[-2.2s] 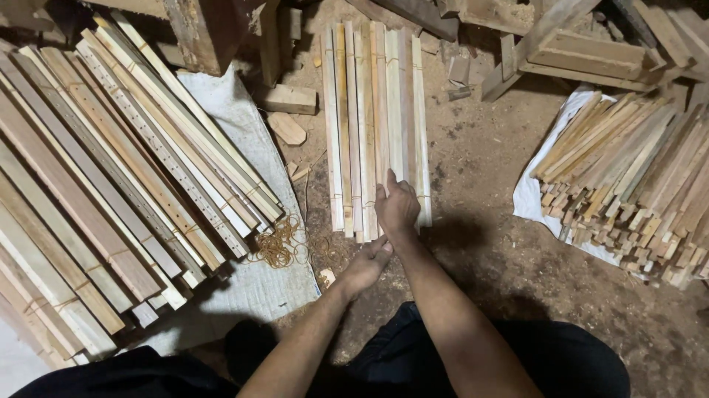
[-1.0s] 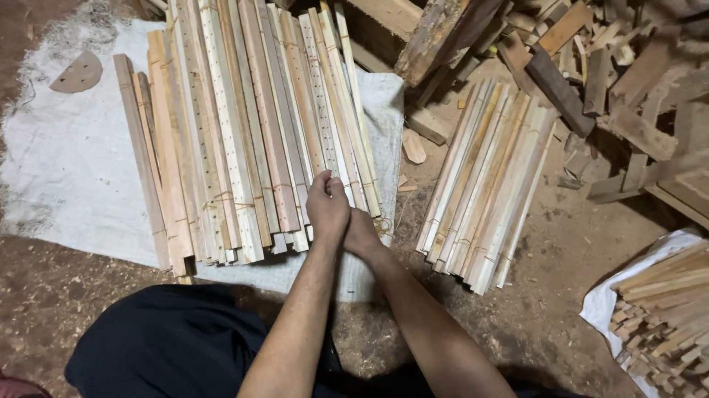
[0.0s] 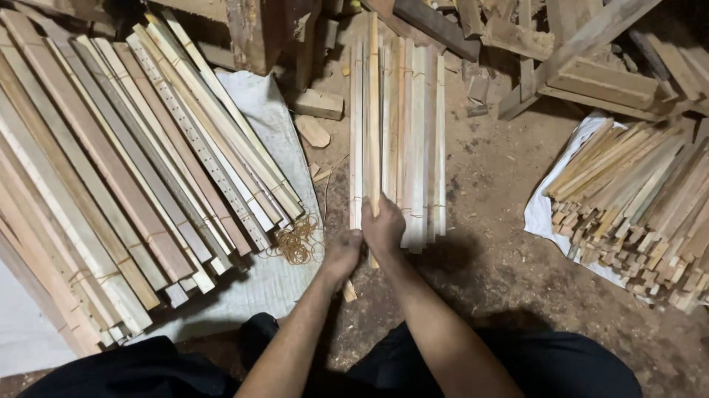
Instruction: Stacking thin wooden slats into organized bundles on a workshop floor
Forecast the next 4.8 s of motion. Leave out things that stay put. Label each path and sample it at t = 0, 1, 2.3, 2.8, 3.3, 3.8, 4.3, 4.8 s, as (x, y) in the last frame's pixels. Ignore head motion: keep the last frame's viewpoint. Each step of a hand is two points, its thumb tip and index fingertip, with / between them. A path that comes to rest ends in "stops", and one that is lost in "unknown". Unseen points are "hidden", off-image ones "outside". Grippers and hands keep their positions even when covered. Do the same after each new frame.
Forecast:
grey-beige drilled slat bundle: (199, 144) (199, 144) (219, 155) (344, 109) (391, 130) (387, 126) (390, 132) (390, 132)
left hand: (361, 236)/(366, 244) (375, 230)/(371, 226) (248, 191)/(240, 189) (342, 202)/(344, 192) (385, 242)/(379, 239) (382, 232)/(377, 234) (345, 212)/(350, 218) (258, 203)/(256, 199)
right hand: (367, 198)/(375, 192) (367, 177)/(382, 167) (295, 254)/(284, 234) (348, 206)/(355, 187) (385, 188)/(393, 186) (379, 183)/(390, 171) (365, 176)/(371, 168) (281, 209)/(289, 201)

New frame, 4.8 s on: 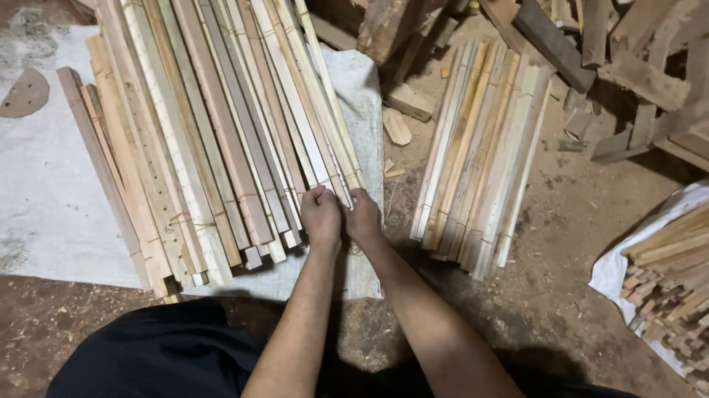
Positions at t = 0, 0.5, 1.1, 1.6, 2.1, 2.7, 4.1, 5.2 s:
light tan slat bundle: (307, 102) (308, 101) (311, 134) (486, 143) (483, 157) (489, 159) stops
white wooden slat bundle: (292, 97) (292, 97) (292, 97) (292, 97) (292, 97) (292, 97) (305, 126) (515, 177)
left hand: (327, 193)/(323, 187) (327, 194)/(323, 189) (351, 206)/(348, 197) (449, 248)/(451, 240) (444, 264)/(446, 259) (433, 237)/(428, 232) (319, 178)/(301, 174) (486, 275)/(478, 257)
right hand: (341, 202)/(349, 195) (345, 205)/(351, 207) (368, 239)/(368, 233) (450, 234)/(458, 230) (461, 213)/(470, 211) (453, 207)/(462, 200) (350, 235)/(346, 224) (485, 233)/(494, 232)

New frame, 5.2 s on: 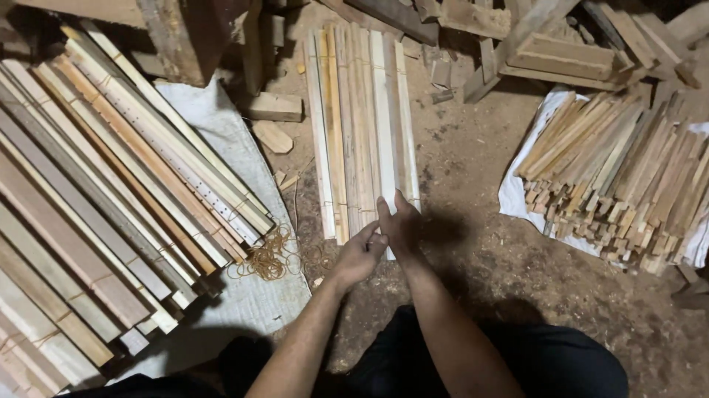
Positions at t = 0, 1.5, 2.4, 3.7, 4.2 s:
pale yellow-green slat bundle: (174, 135) (168, 134) (295, 114) (345, 122) (340, 122)
pinkish-white drilled slat bundle: (172, 149) (172, 149) (172, 149) (172, 149) (152, 148)
left hand: (382, 240)/(377, 225) (218, 209)/(217, 204) (318, 213)/(311, 198) (336, 228)/(350, 245) (225, 209)/(233, 210)
right hand: (378, 200)/(391, 195) (264, 223)/(270, 207) (309, 226)/(314, 216) (342, 192)/(356, 171) (268, 236)/(259, 219)

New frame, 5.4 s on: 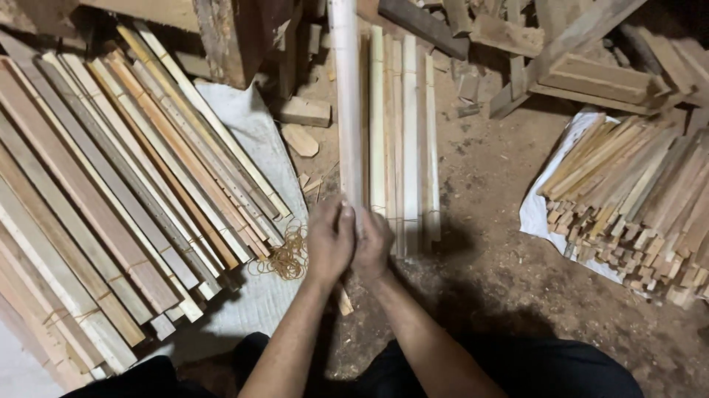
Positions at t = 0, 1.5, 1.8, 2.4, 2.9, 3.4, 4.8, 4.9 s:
pinkish-white drilled slat bundle: (349, 111) (403, 132) stops
salmon wooden slat bundle: (183, 149) (183, 149) (180, 146) (186, 162) (342, 124) (396, 130) stops
left hand: (349, 212)/(347, 200) (295, 202)/(299, 198) (238, 211)/(232, 205) (230, 204)/(231, 200) (344, 222)/(345, 208) (386, 251)/(383, 241) (243, 217)/(237, 209) (244, 218)/(239, 211)
right hand: (350, 217)/(352, 208) (319, 202)/(320, 190) (266, 234)/(257, 228) (281, 256)/(269, 244) (349, 224)/(350, 215) (387, 191)/(398, 184) (283, 231)/(270, 218) (286, 229)/(276, 222)

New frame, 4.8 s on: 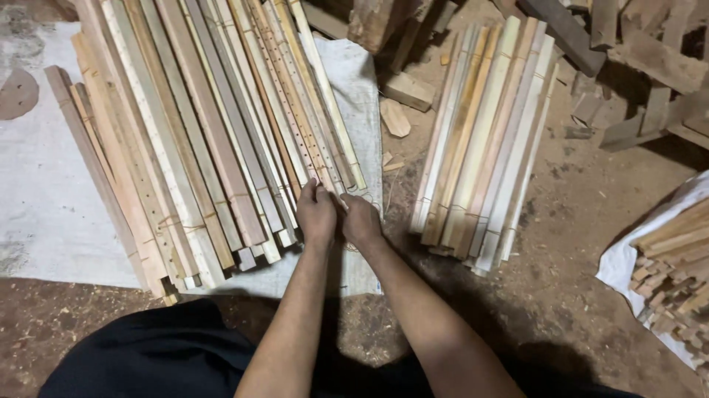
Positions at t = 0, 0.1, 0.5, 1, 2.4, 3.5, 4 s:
tan drilled slat bundle: (295, 99) (297, 101) (299, 107) (309, 103) (436, 139) (430, 139) (430, 139)
left hand: (321, 191)/(315, 181) (322, 192)/(316, 183) (322, 189)/(314, 182) (392, 227)/(379, 209) (406, 251)/(409, 241) (325, 202)/(315, 192) (337, 196)/(337, 195)
right hand: (348, 213)/(339, 198) (351, 213)/(343, 203) (344, 219)/(345, 219) (382, 240)/(379, 240) (410, 207)/(422, 205) (339, 212)/(344, 209) (352, 235)/(352, 224)

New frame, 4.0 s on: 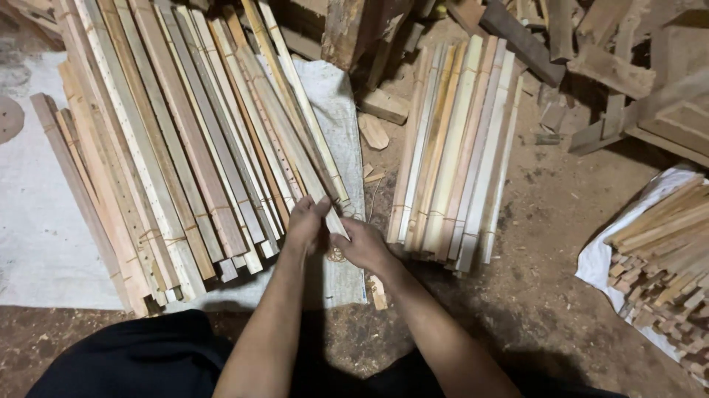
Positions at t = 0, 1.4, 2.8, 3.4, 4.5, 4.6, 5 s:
cream drilled slat bundle: (290, 138) (414, 138) (410, 133) stops
beige drilled slat bundle: hidden (268, 126) (422, 141) (424, 133) stops
wide pink-brown slat bundle: (191, 133) (191, 133) (191, 133) (180, 130) (441, 126) (464, 127) (454, 144)
left hand: (322, 200)/(321, 200) (389, 246)/(397, 241) (397, 245)/(390, 232) (243, 166)/(228, 149) (399, 226)/(398, 213) (403, 229)/(405, 227) (406, 240)/(410, 240)
right hand: (337, 237)/(337, 227) (394, 219)/(406, 217) (392, 209)/(413, 195) (270, 220)/(277, 212) (378, 237)/(387, 239) (400, 227)/(409, 230) (419, 204)/(437, 197)

